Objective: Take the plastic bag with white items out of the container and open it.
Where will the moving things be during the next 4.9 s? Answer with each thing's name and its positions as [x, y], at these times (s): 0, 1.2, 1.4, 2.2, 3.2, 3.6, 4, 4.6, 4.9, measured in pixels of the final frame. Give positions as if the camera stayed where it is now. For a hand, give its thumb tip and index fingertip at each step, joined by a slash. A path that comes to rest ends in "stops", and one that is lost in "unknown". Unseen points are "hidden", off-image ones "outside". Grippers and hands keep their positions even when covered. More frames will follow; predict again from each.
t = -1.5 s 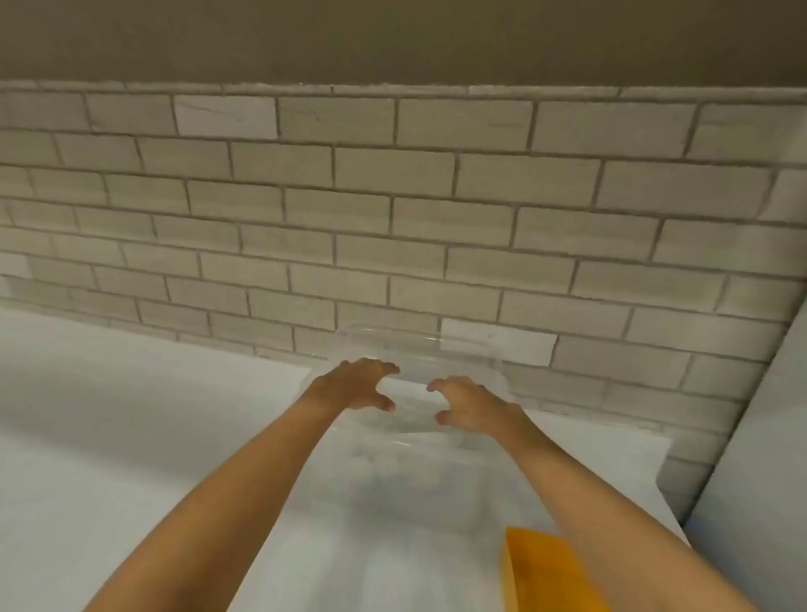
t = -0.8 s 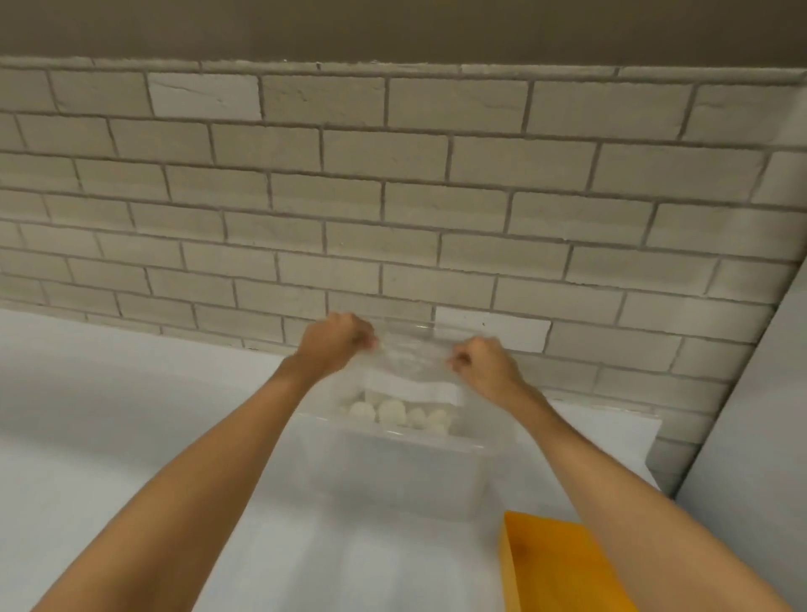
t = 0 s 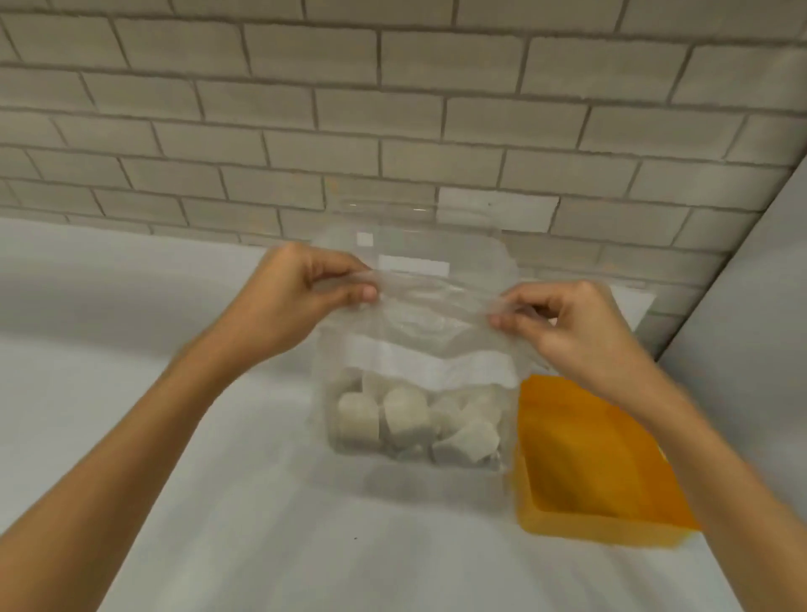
clear zip plastic bag of white pouches: [419, 379] [402, 453] [401, 454] [401, 462] [408, 453] [409, 450] [405, 448] [401, 456] [407, 466]
left hand: [377, 293]/[387, 290] [398, 359]/[398, 350] [408, 369]/[408, 353] [417, 379]/[410, 372] [385, 398]/[403, 402] [370, 419]/[394, 416] [389, 369]/[391, 364] [352, 426]/[349, 373] [362, 477]/[370, 439]
right hand: [488, 316]/[485, 319] [428, 355]/[423, 363] [426, 363]/[425, 371] [418, 373]/[415, 375] [422, 343]/[420, 333] [392, 319]/[394, 318] [391, 320]/[392, 315] [453, 506]/[431, 406] [466, 474]/[448, 439]

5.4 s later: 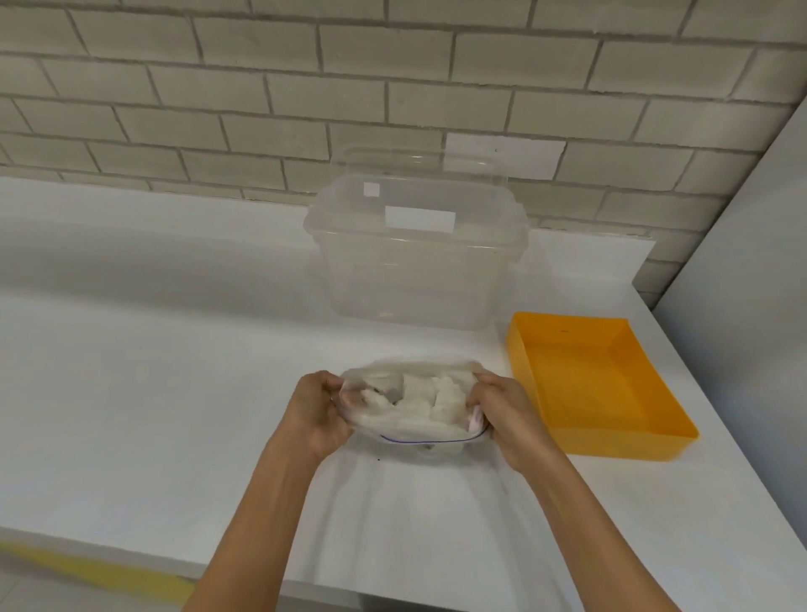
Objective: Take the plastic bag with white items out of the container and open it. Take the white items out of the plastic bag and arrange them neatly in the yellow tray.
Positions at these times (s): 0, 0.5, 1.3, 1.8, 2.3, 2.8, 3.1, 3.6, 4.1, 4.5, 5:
small white pouch: hidden hidden hidden hidden [399, 378] [430, 327] [490, 301] [603, 291] [542, 329] [527, 337] [532, 337]
small white pouch: hidden hidden hidden hidden [412, 381] [436, 324] [497, 303] [609, 282] [588, 335] [563, 342] [556, 338]
left hand: [349, 386]/[367, 380] [382, 435]/[387, 363] [387, 385]/[386, 349] [375, 351]/[378, 351] [399, 363]/[403, 352] [426, 323]/[438, 304] [499, 301]/[501, 272] [601, 279]/[600, 272] [543, 317]/[539, 313] [528, 324]/[522, 321] [536, 319]/[529, 318]
right hand: [472, 403]/[451, 394] [450, 417]/[449, 355] [459, 361]/[438, 345] [416, 357]/[403, 355] [407, 370]/[408, 363] [436, 310]/[431, 311] [496, 290]/[487, 276] [612, 280]/[610, 269] [605, 323]/[584, 323] [573, 325]/[560, 328] [572, 320]/[559, 323]

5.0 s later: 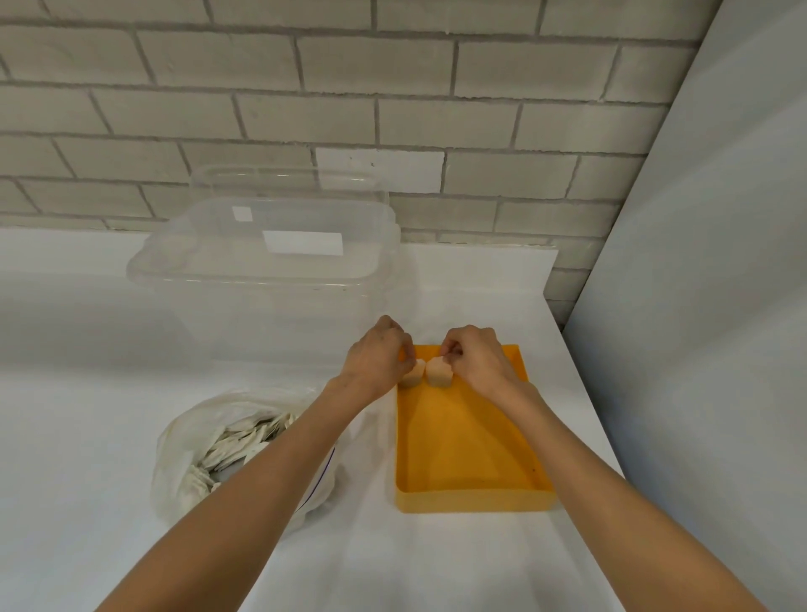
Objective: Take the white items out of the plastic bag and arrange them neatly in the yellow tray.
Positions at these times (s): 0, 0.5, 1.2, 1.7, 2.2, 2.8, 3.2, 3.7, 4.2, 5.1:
small white pouch: hidden hidden hidden hidden hidden hidden [237, 406] [233, 399] [360, 337] [454, 356]
small white pouch: hidden hidden hidden hidden hidden hidden [244, 405] [238, 396] [401, 338] [476, 371]
left hand: [414, 354]/[410, 351] [407, 343]/[406, 345] [412, 339]/[409, 339] [420, 351]/[427, 336] [317, 381]/[329, 373] [215, 427]/[221, 431] [222, 400]/[228, 380] [237, 389]/[246, 363] [356, 319]/[366, 318] [453, 343]/[454, 339]
right hand: [455, 351]/[443, 354] [453, 347]/[445, 349] [448, 348]/[446, 346] [458, 350]/[453, 344] [354, 374]/[343, 376] [265, 443]/[268, 446] [244, 377]/[248, 371] [226, 382]/[236, 355] [405, 320]/[401, 314] [481, 353]/[475, 355]

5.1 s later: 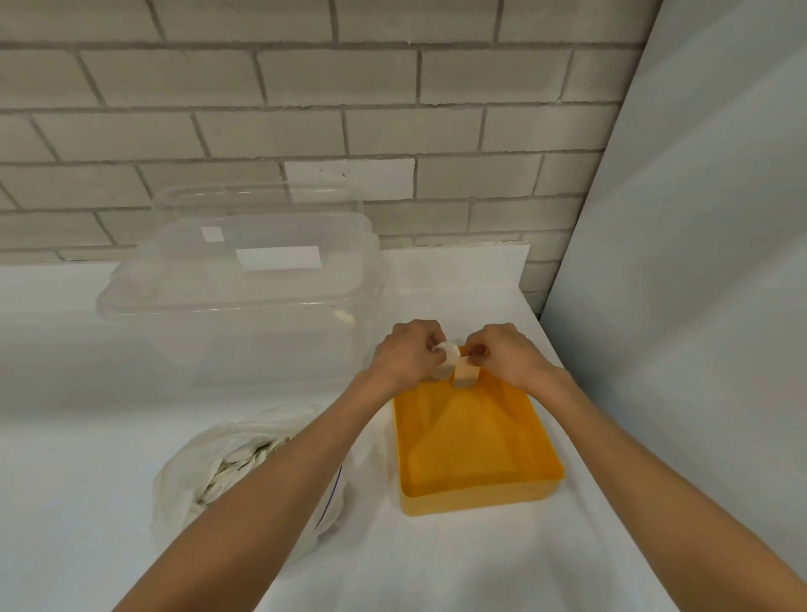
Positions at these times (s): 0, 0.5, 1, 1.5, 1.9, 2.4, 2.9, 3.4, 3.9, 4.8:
small white pouch: [431, 370] [431, 370] [431, 370] [431, 370] [431, 370] [431, 370] [431, 372] [430, 375] [433, 373] [423, 410]
small white pouch: [445, 360] [426, 360] [436, 361] [456, 365] [457, 365] [460, 364] [478, 357] [463, 375] [465, 372] [478, 365]
small white pouch: [467, 371] [456, 371] [457, 371] hidden hidden hidden [460, 370] [455, 366] [450, 363] [452, 372]
left hand: [443, 347]/[443, 343] [421, 345]/[420, 341] [432, 346]/[433, 343] [424, 355]/[428, 346] [429, 353]/[429, 347] [417, 351]/[419, 331] [453, 358]/[448, 348] [433, 358]/[431, 354] [430, 345]/[433, 339] [454, 349]/[457, 351]
right hand: [471, 353]/[465, 355] [466, 350]/[464, 354] [472, 347]/[465, 345] [467, 351]/[462, 351] [468, 352]/[462, 351] [473, 349]/[466, 348] [491, 345]/[483, 343] [474, 363]/[470, 361] [473, 362]/[468, 359] [490, 353]/[480, 349]

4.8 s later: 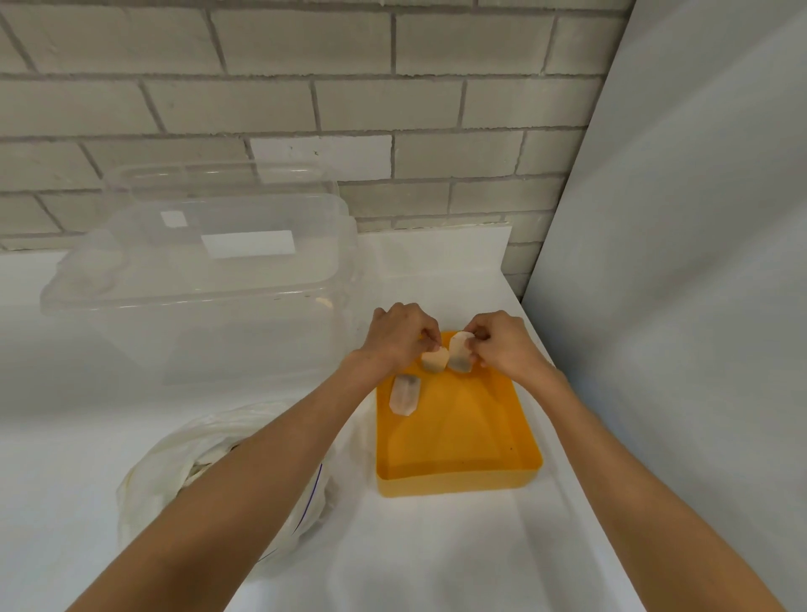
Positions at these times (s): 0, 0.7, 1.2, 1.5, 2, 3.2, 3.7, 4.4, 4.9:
small white pouch: [405, 395] [405, 395] [405, 395] [404, 404] hidden [407, 370] [422, 410] [415, 347] [407, 365]
left hand: [436, 336]/[440, 338] [427, 333]/[430, 334] [425, 332]/[428, 323] [423, 378]/[425, 369] [411, 399]/[404, 394] [407, 358]/[416, 354] [397, 353]/[407, 354] [415, 364]/[401, 358] [379, 343]/[385, 333]
right hand: [473, 339]/[463, 335] [466, 337]/[469, 329] [473, 334]/[477, 329] [467, 334]/[469, 335] [446, 373]/[440, 375] [422, 362]/[417, 364] [418, 422]/[410, 400] [408, 359]/[409, 337] [405, 342]/[403, 344]

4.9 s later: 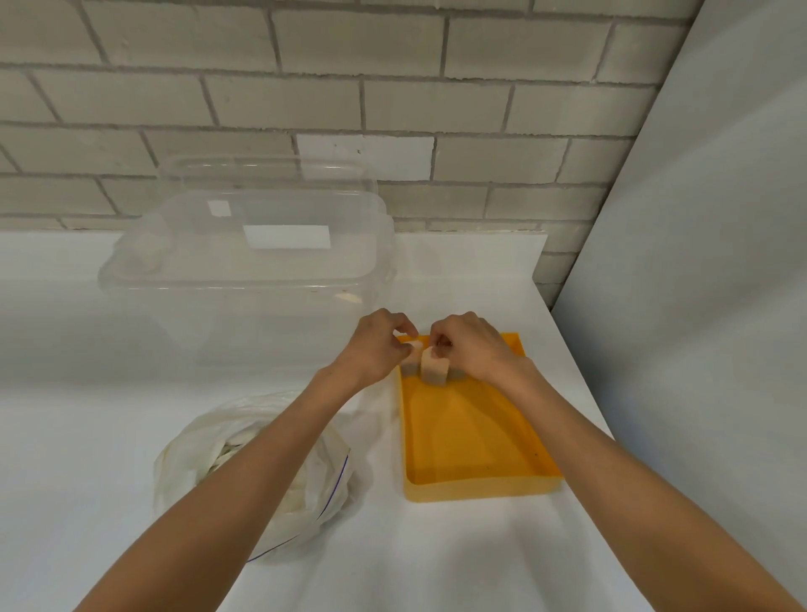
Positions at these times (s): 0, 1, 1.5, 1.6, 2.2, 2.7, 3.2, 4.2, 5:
small white pouch: [411, 357] [412, 364] [422, 380] [422, 380] [420, 371] stops
small white pouch: [434, 366] [432, 362] [445, 374] [445, 374] [454, 376] [434, 365] [439, 368] [435, 361] [437, 359]
left hand: [408, 342]/[415, 333] [423, 336]/[423, 321] [424, 339]/[428, 325] [418, 341]/[425, 327] [443, 381]/[427, 369] [410, 334]/[410, 343] [406, 349]/[415, 341] [402, 341]/[410, 327] [410, 337]/[415, 321]
right hand: [434, 344]/[431, 345] [445, 339]/[444, 334] [459, 356]/[450, 340] [460, 365]/[450, 351] [482, 369]/[461, 353] [444, 344]/[439, 352] [448, 344]/[443, 347] [449, 339]/[447, 334] [457, 335]/[456, 328]

